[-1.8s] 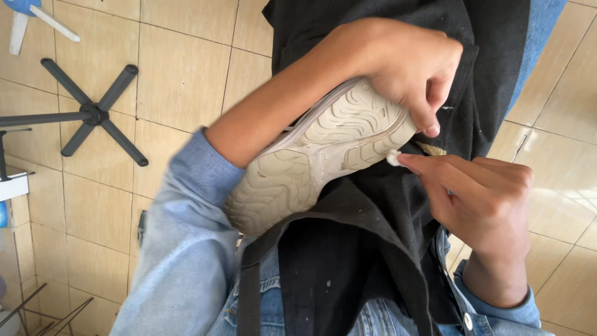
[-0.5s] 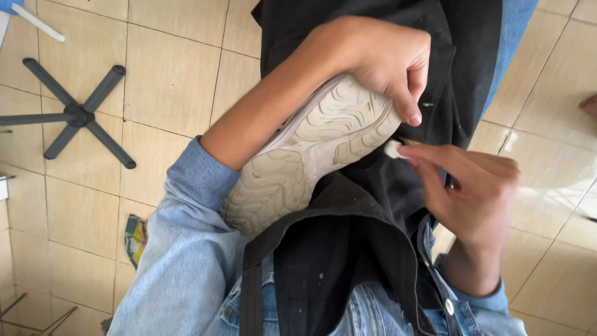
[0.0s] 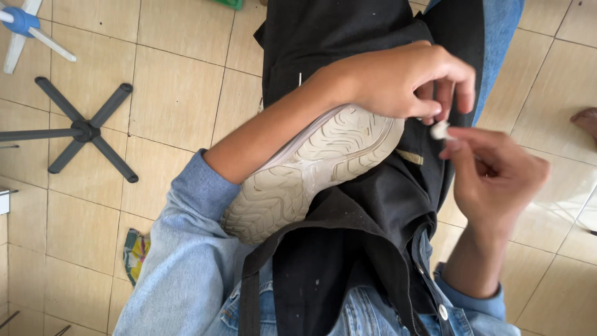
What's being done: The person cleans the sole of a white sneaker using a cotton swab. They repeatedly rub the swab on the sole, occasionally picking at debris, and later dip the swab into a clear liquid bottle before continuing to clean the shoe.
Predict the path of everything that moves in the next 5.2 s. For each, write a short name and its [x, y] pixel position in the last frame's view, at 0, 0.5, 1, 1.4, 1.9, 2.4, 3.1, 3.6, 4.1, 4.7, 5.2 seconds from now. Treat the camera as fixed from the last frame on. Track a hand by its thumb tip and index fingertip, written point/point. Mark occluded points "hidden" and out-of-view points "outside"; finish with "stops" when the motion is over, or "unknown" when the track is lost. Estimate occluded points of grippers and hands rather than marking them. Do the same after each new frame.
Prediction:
small white cotton wad: [439, 131] [456, 119] [456, 117] [462, 99] [469, 93] [470, 95] [463, 104] [454, 122] [383, 172] [380, 170] [375, 162]
left hand: [438, 115]/[462, 122] [456, 134]/[452, 118] [461, 129]/[448, 125] [459, 113]/[455, 110] [470, 103]/[448, 97] [468, 104]/[473, 98] [469, 115]/[461, 110] [458, 132]/[459, 121] [412, 156]/[403, 154] [409, 156]/[402, 155] [411, 151]/[407, 151]
right hand: [458, 137]/[454, 135] [470, 131]/[466, 123] [457, 124]/[457, 124] [451, 114]/[458, 108] [461, 107]/[471, 107] [474, 108]/[474, 103] [469, 101]/[467, 105] [461, 108]/[460, 118] [416, 159]/[387, 172] [423, 167]/[384, 170] [396, 158]/[381, 163]

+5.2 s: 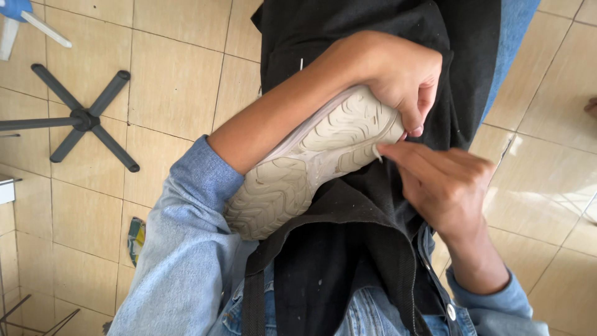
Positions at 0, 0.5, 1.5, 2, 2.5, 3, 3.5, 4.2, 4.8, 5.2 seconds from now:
small white cotton wad: [377, 150] [376, 150] [377, 157] [362, 157] [377, 158] [387, 153] [374, 143] [410, 140] [383, 139] [389, 147]
right hand: [399, 146]/[384, 152] [400, 144]/[383, 151] [420, 147]/[383, 156] [396, 151]/[367, 158] [416, 151]/[381, 157] [409, 146]/[395, 157] [396, 149]/[379, 146] [429, 145]/[416, 144] [409, 135]/[388, 143] [425, 140]/[395, 148]

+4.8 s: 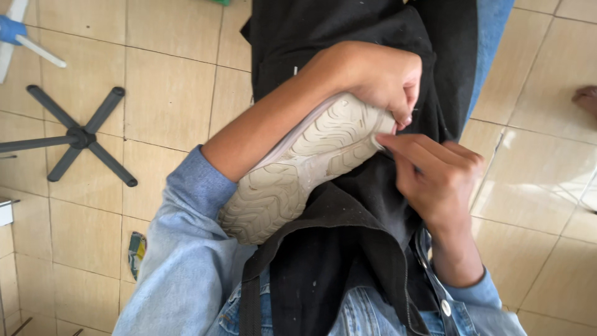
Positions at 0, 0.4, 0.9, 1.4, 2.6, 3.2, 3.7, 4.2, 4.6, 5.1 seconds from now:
white sneaker with cream treaded sole: [303, 168] [303, 165] [306, 165] [305, 165] [304, 164] [314, 150] [335, 133] stops
small white cotton wad: [377, 141] [382, 149] [398, 141] [391, 118] [397, 102] [473, 107] [383, 127] [373, 130] [364, 126] [390, 134]
left hand: [406, 129]/[398, 132] [408, 131]/[400, 136] [445, 98]/[400, 138] [461, 73]/[401, 126] [469, 63]/[389, 99] [419, 130]/[395, 99] [425, 82]/[410, 64] [425, 77]/[419, 67] stops
right hand: [402, 137]/[381, 145] [417, 141]/[388, 150] [426, 145]/[402, 147] [407, 125]/[395, 121] [404, 110]/[398, 102] [483, 108]/[481, 103] [413, 127]/[388, 131] [399, 135]/[378, 134] [398, 135]/[369, 134] [416, 143]/[398, 137]

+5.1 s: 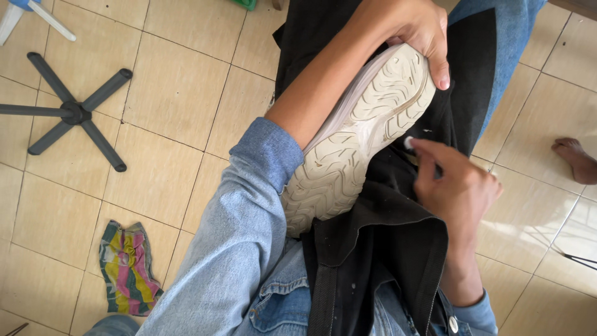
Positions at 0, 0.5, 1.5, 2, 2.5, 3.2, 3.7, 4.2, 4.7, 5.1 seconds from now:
white sneaker with cream treaded sole: [354, 138] [357, 133] outside hidden hidden outside hidden outside outside hidden
small white cotton wad: [409, 143] [369, 144] [491, 85] [529, 3] outside outside outside outside outside outside
thin metal needle: hidden hidden hidden hidden hidden hidden outside outside [489, 5] outside
left hand: [445, 94]/[436, 84] [453, 133]/[441, 82] [544, 63]/[527, 76] [538, 14]/[541, 1] [553, 8]/outside outside outside outside outside outside
right hand: [432, 154]/[416, 147] [393, 139]/[377, 148] [493, 92]/[494, 93] [507, 33]/[517, 24] [543, 14]/[553, 6] outside outside [443, 74]/outside [464, 41]/[475, 9] outside

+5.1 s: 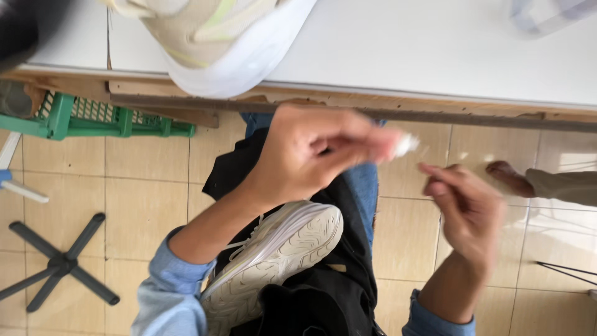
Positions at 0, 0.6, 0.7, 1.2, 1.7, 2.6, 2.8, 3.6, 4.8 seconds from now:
small white cotton wad: [405, 144] [433, 62] [438, 49] outside outside outside outside outside outside
thin metal needle: [411, 151] outside outside outside outside outside outside [540, 68] [539, 72]
clear plastic bottle with white cap: [550, 13] [550, 13] [550, 13] outside outside outside outside outside outside
left hand: [382, 161]/[395, 150] [568, 20]/outside outside outside outside [511, 6]/outside outside [530, 34]/[521, 2] [521, 12]/[512, 6]
right hand: [433, 192]/[425, 175] outside outside outside outside outside [546, 17]/outside [522, 31]/outside [572, 15]/outside

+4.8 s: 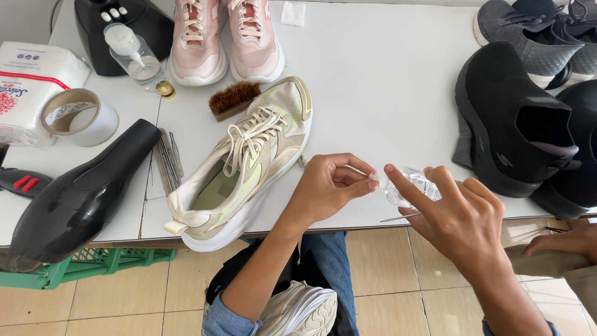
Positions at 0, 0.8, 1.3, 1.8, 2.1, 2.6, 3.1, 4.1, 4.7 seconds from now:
small white cotton wad: [374, 179] [378, 180] [379, 180] [379, 179] [382, 179] [386, 199] [384, 232] outside outside
thin metal needle: [399, 217] [398, 216] [400, 223] [433, 211] [434, 210] [438, 205] [427, 290] hidden outside
clear plastic bottle with white cap: [420, 189] [450, 189] [450, 190] [425, 178] [429, 176] [427, 171] [422, 170] stops
left hand: [379, 189]/[377, 183] [381, 190]/[380, 187] [382, 194]/[385, 199] [378, 185]/[376, 182] [379, 186]/[375, 184] [386, 208]/[386, 203] [383, 247]/[380, 230] outside outside
right hand: [405, 187]/[392, 173] [435, 182]/[387, 173] [439, 190]/[387, 178] [399, 189]/[454, 149] [411, 180]/[465, 154] [412, 172]/[455, 159] [377, 245]/[390, 231] outside outside

